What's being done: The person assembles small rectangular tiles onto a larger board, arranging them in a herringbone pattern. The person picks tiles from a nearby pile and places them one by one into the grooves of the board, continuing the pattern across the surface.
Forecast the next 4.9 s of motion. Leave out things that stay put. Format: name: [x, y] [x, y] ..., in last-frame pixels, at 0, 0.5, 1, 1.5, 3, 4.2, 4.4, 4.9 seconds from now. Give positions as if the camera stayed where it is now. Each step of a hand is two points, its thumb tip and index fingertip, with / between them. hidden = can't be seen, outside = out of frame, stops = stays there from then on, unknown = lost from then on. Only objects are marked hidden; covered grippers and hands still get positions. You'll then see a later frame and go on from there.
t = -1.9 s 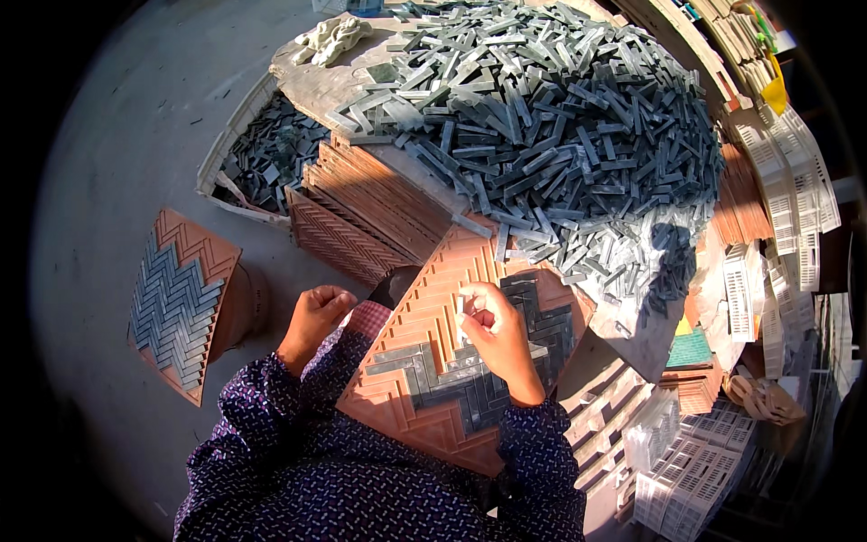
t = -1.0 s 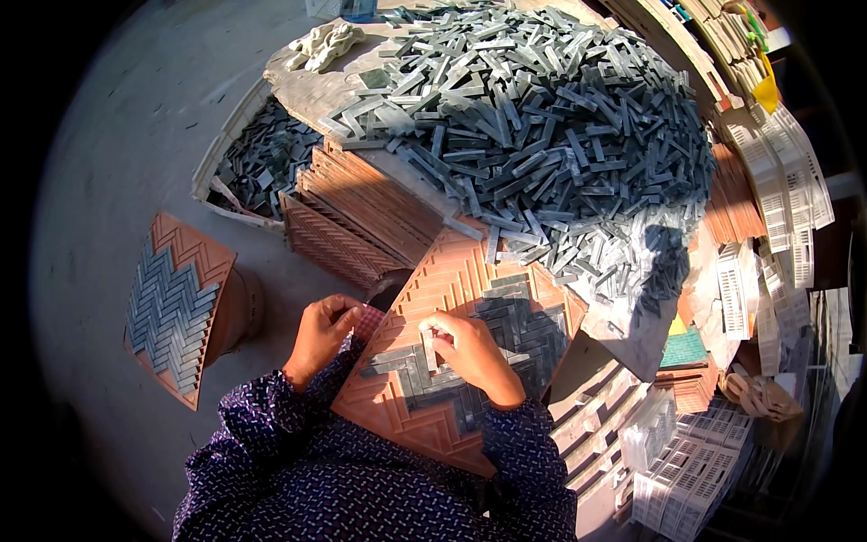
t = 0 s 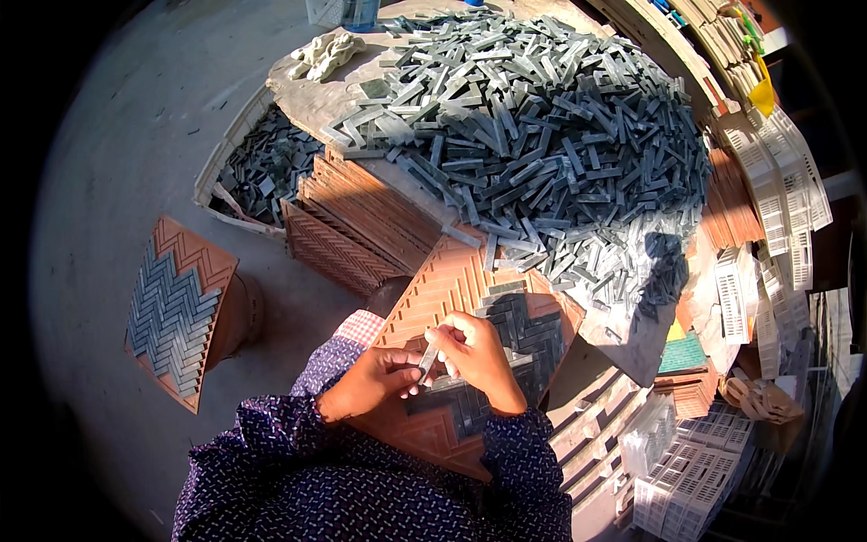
grey rectangular tile: [490, 252] [490, 252] [490, 252] [490, 252] [431, 336] hidden hidden hidden
left hand: [422, 375]/[435, 372] [393, 341]/[402, 324] [382, 291]/[388, 283] [453, 244]/[466, 232] [377, 357]/[393, 335] [396, 332]/[416, 307] [478, 261]/[496, 236] [451, 262]/[464, 248]
right hand: [427, 331]/[436, 343] [434, 333]/[437, 332] [429, 349]/[426, 334] [424, 348]/[431, 337] [439, 346]/[439, 334] [488, 286]/[496, 269] [512, 268]/[534, 228] [502, 264]/[513, 247]

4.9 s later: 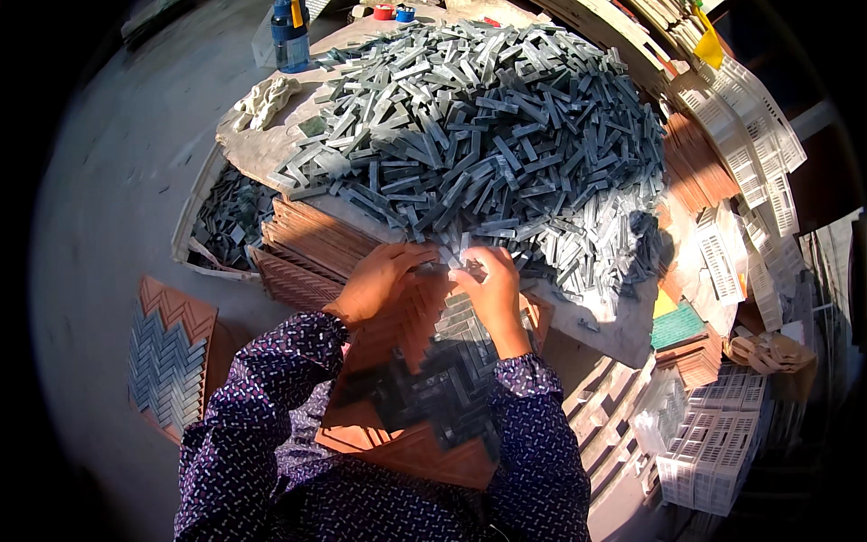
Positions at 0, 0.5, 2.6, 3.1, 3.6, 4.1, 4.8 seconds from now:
grey rectangular tile: hidden [438, 270] [438, 270] [439, 262] [440, 254] [430, 272] [414, 326]
left hand: [410, 281]/[420, 265] [371, 327]/[378, 307] [357, 372]/[374, 352] [421, 276]/[424, 239] [417, 282]/[436, 253] [361, 342]/[365, 324] [367, 358]/[368, 343]
right hand: [460, 274]/[467, 256] [468, 318]/[470, 303] [408, 342]/[405, 330] [441, 256]/[441, 241] [444, 258]/[444, 248] [429, 277]/[436, 264] [412, 333]/[424, 321]

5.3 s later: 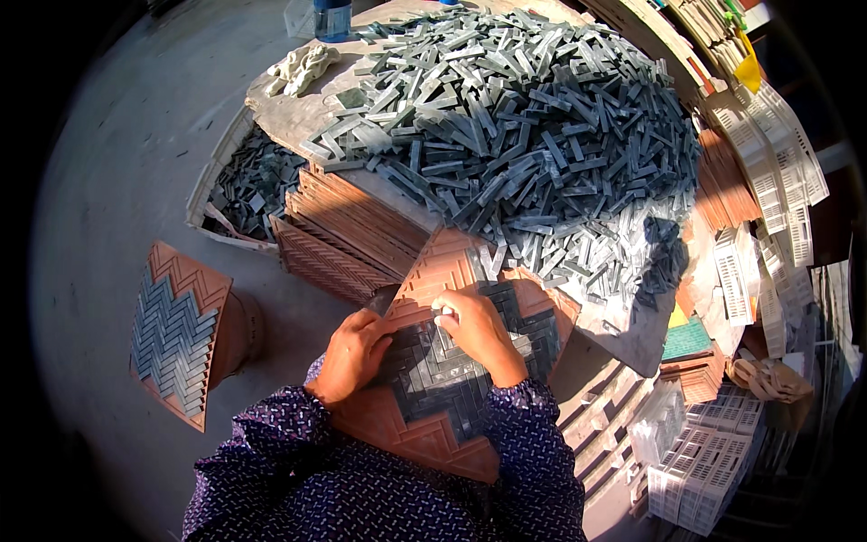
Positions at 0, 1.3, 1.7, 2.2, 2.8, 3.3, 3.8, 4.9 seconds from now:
grey rectangular tile: [499, 259] [498, 261] [492, 290] [460, 309] hidden hidden hidden hidden
grey rectangular tile: hidden [473, 266] [473, 266] [473, 266] [474, 265] [449, 319] [447, 302] hidden
left hand: [387, 343]/[393, 328] [440, 345]/[453, 315] [375, 318]/[379, 295] [400, 327]/[407, 309] [397, 329]/[402, 313] [403, 326]/[409, 314] [400, 325]/[403, 314] [436, 315]/[447, 291]
right hand: [439, 317]/[440, 303] [494, 275]/[503, 273] [487, 295]/[490, 281] [464, 305]/[465, 294] [472, 283]/[482, 276] [450, 321]/[459, 313] [443, 306]/[445, 288] [469, 324]/[470, 318]

